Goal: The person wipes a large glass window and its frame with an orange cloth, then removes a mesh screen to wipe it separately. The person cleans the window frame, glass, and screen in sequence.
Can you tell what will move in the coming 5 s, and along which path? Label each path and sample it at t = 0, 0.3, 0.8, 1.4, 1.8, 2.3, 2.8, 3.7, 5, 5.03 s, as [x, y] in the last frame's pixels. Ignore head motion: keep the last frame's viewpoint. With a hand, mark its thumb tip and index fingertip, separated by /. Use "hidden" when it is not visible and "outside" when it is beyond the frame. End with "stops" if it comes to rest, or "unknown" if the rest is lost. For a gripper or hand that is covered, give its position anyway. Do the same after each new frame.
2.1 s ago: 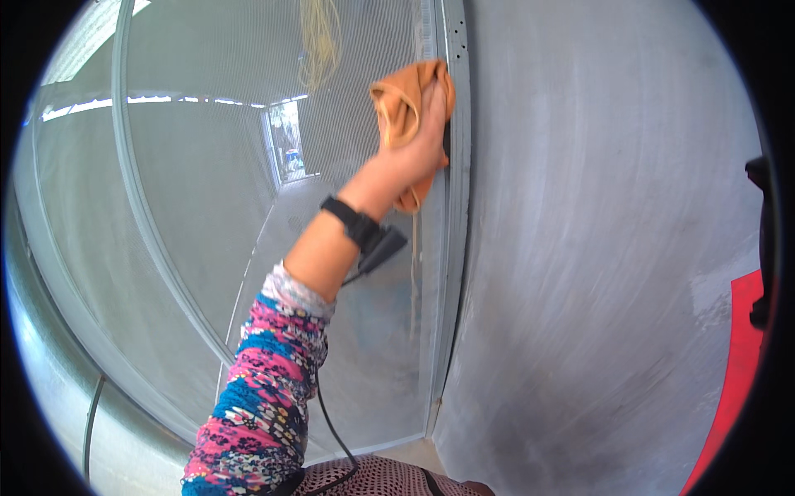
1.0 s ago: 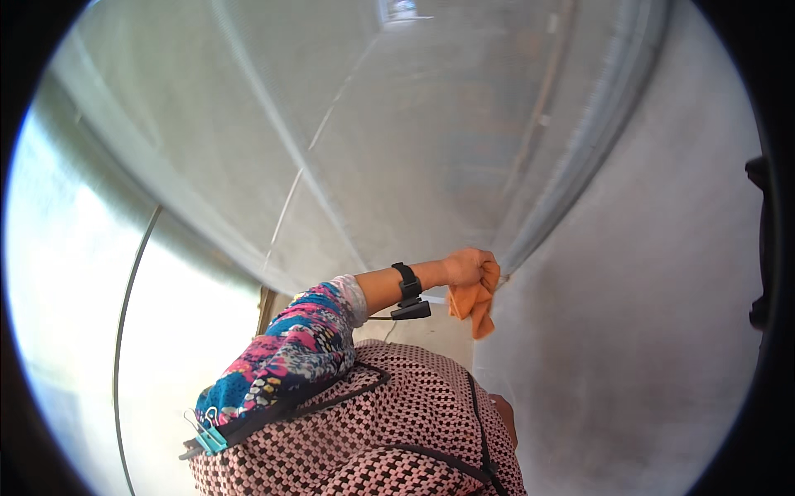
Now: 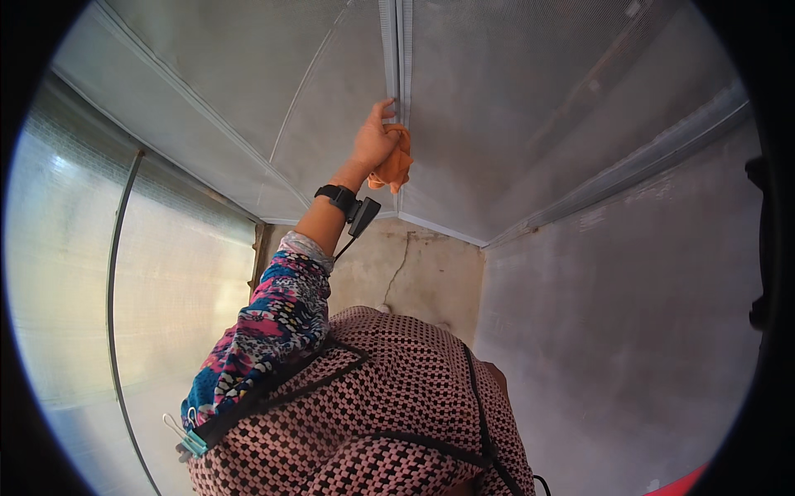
orange cloth: [393, 161] [403, 167] [396, 201] [411, 315] [451, 380] [419, 403] [441, 421] [461, 365] [438, 356] [437, 356]
gray mesh screen panel with weighted bottom strip: [509, 112] [496, 109] [494, 134] [506, 275] [538, 326] [513, 346] [493, 317] [533, 299] [535, 281] [537, 282]
left hand: [396, 132]/[389, 101] [404, 131]/[393, 99] [407, 166]/[402, 154] [433, 280]/[428, 282] [476, 358]/[471, 353] [457, 374]/[457, 366] [461, 316]/[470, 306] [575, 338]/[591, 321] [611, 265]/[606, 258] [610, 268]/[604, 262]
right hand: [473, 374]/[481, 364] [465, 374]/[472, 366] [451, 387]/[460, 380] [443, 399]/[456, 385] [441, 394]/[461, 369] [419, 408]/[428, 395] [446, 426]/[450, 414] [453, 380]/[472, 366] [442, 365]/[461, 346] [441, 364]/[461, 344]

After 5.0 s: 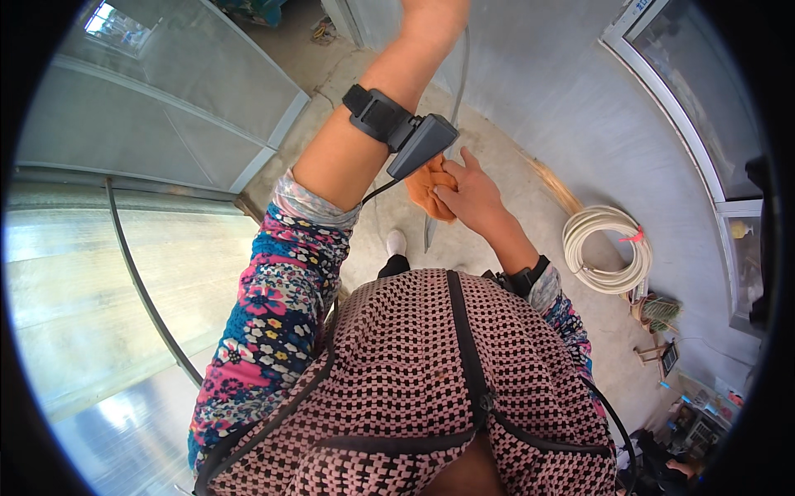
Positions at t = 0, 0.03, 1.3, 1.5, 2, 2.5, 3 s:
orange cloth: [429, 188] [428, 189] [412, 139] [451, 129] [518, 127] [497, 131] [537, 140]
gray mesh screen panel with weighted bottom strip: [455, 81] [456, 80] [416, 186] [411, 101] [448, 100] [427, 100] [378, 169]
left hand: outside outside [446, 244]/[422, 214] [441, 252]/[422, 220] [440, 251]/[433, 216] [397, 237]/[390, 210] [382, 249]/[391, 223]
right hand: [438, 191]/[440, 166] [436, 190]/[438, 164] [422, 115]/[429, 112] [465, 102]/[460, 101] [538, 109]/[530, 103] [528, 127]/[517, 108] [553, 131]/[544, 126]

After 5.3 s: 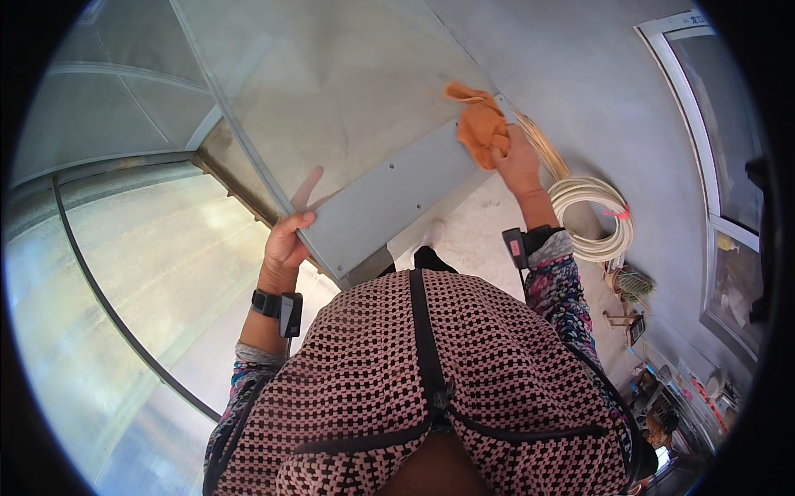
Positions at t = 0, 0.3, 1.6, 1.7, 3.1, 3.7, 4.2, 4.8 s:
orange cloth: [479, 125] [522, 149] [513, 151] [512, 151] [430, 166] [300, 191] [350, 116] outside
gray mesh screen panel with weighted bottom strip: [342, 87] [336, 77] [327, 61] [330, 57] [291, 83] [231, 57] [279, 59] [396, 30]
left hand: [315, 216]/[324, 175] [303, 224]/[316, 185] [225, 220]/[261, 186] [226, 223]/[260, 188] [311, 189]/[312, 182] [273, 241]/[271, 230] [275, 290]/[274, 278] [284, 277]/[281, 265]
right hand: [493, 151]/[500, 138] [533, 148]/[535, 146] [503, 152]/[501, 145] [502, 153]/[499, 145] [429, 151]/[431, 142] [359, 182]/[339, 176] [400, 89]/[390, 87] [401, 7]/outside

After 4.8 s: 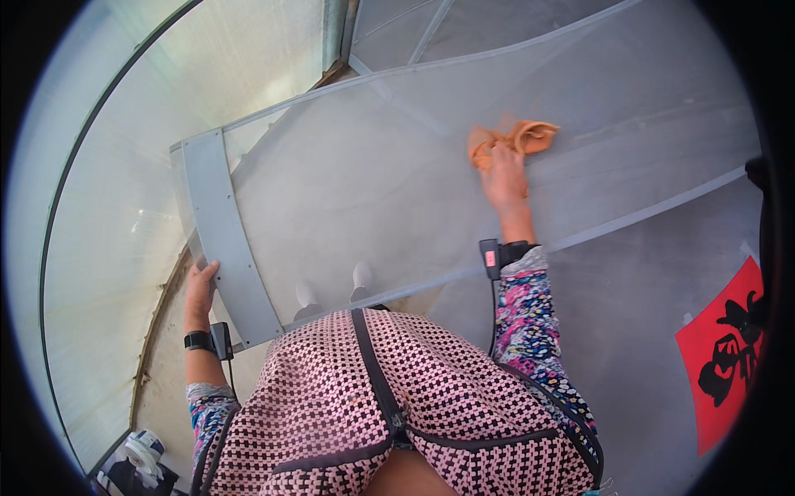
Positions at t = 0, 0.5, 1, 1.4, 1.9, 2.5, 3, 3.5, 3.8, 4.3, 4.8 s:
orange cloth: [507, 140] [398, 207] [668, 123] [507, 124] [347, 169] [649, 161] [385, 153] [488, 195] [586, 235] [462, 253] [486, 245]
gray mesh screen panel with weighted bottom strip: [460, 174] [499, 195] [494, 195] [480, 214] [512, 200] [497, 206] [521, 195] [506, 222] [476, 230] [506, 182] [513, 185]
left hand: [217, 260]/[219, 249] [261, 265]/[258, 254] [261, 290]/[257, 278] [283, 289]/[276, 276] [297, 291]/[291, 280] [308, 281]/[303, 271] [321, 280]/[315, 270] [317, 260]/[311, 252] [326, 218]/[318, 213] [406, 155]/[397, 148] [443, 139]/[442, 131]
right hand: [489, 167]/[497, 153] [410, 224]/[408, 217] [657, 124]/[666, 120] [482, 127]/[492, 120] [360, 188]/[355, 183] [636, 172]/[637, 157] [391, 176]/[392, 156] [505, 209]/[503, 205] [576, 245]/[579, 237] [466, 256]/[468, 249] [485, 246]/[486, 243]

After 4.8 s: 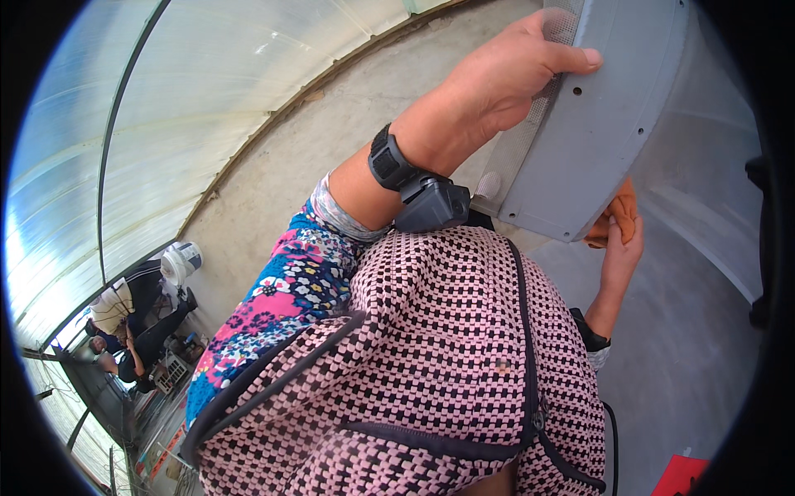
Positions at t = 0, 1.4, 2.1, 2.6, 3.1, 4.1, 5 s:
orange cloth: [617, 213] [632, 193] [627, 233] [722, 287] [577, 254] [763, 222] hidden
gray mesh screen panel with weighted bottom strip: [683, 174] [649, 145] [738, 266] [680, 249] [723, 328] [700, 249] [756, 257]
left hand: [600, 51]/[603, 35] [454, 45]/[452, 38] [374, 61]/[379, 51] [312, 72]/[305, 62] [357, 85]/[357, 73] [318, 66]/[304, 57] outside
right hand: [616, 215]/[619, 210] [633, 195]/[644, 189] [647, 245]/[650, 240] [720, 296]/[728, 294] [586, 251]/[588, 243] [755, 222]/[758, 216] unknown

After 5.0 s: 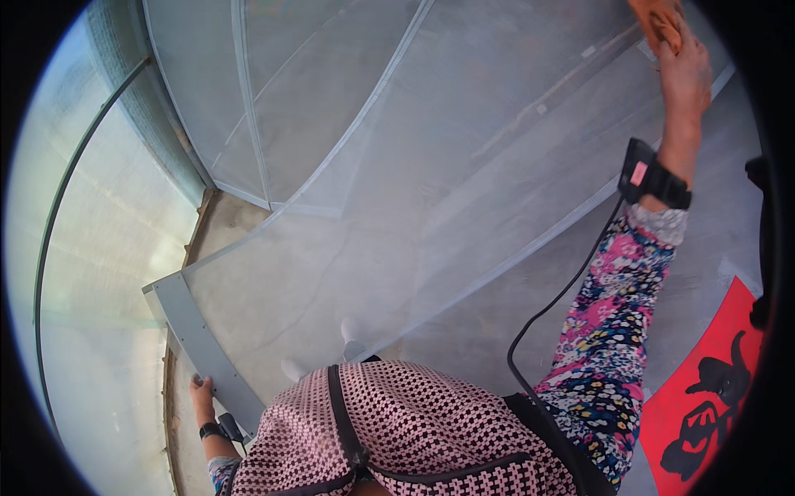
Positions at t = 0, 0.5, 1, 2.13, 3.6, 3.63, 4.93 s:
orange cloth: [658, 22] [524, 191] [481, 251] [404, 229] [718, 100] hidden [519, 97]
gray mesh screen panel with weighted bottom strip: [453, 186] [450, 211] [500, 161] [710, 182] stops
left hand: [207, 377]/[200, 372] [215, 394]/[207, 387] [291, 343]/[288, 332] [337, 251]/[321, 200] [713, 107]/[743, 122] unknown
right hand: [661, 42]/[664, 14] [509, 207]/[507, 185] [484, 263]/[478, 247] [424, 228]/[421, 193] [533, 264]/[538, 239] [542, 253]/[550, 226] [515, 192]/[528, 160]

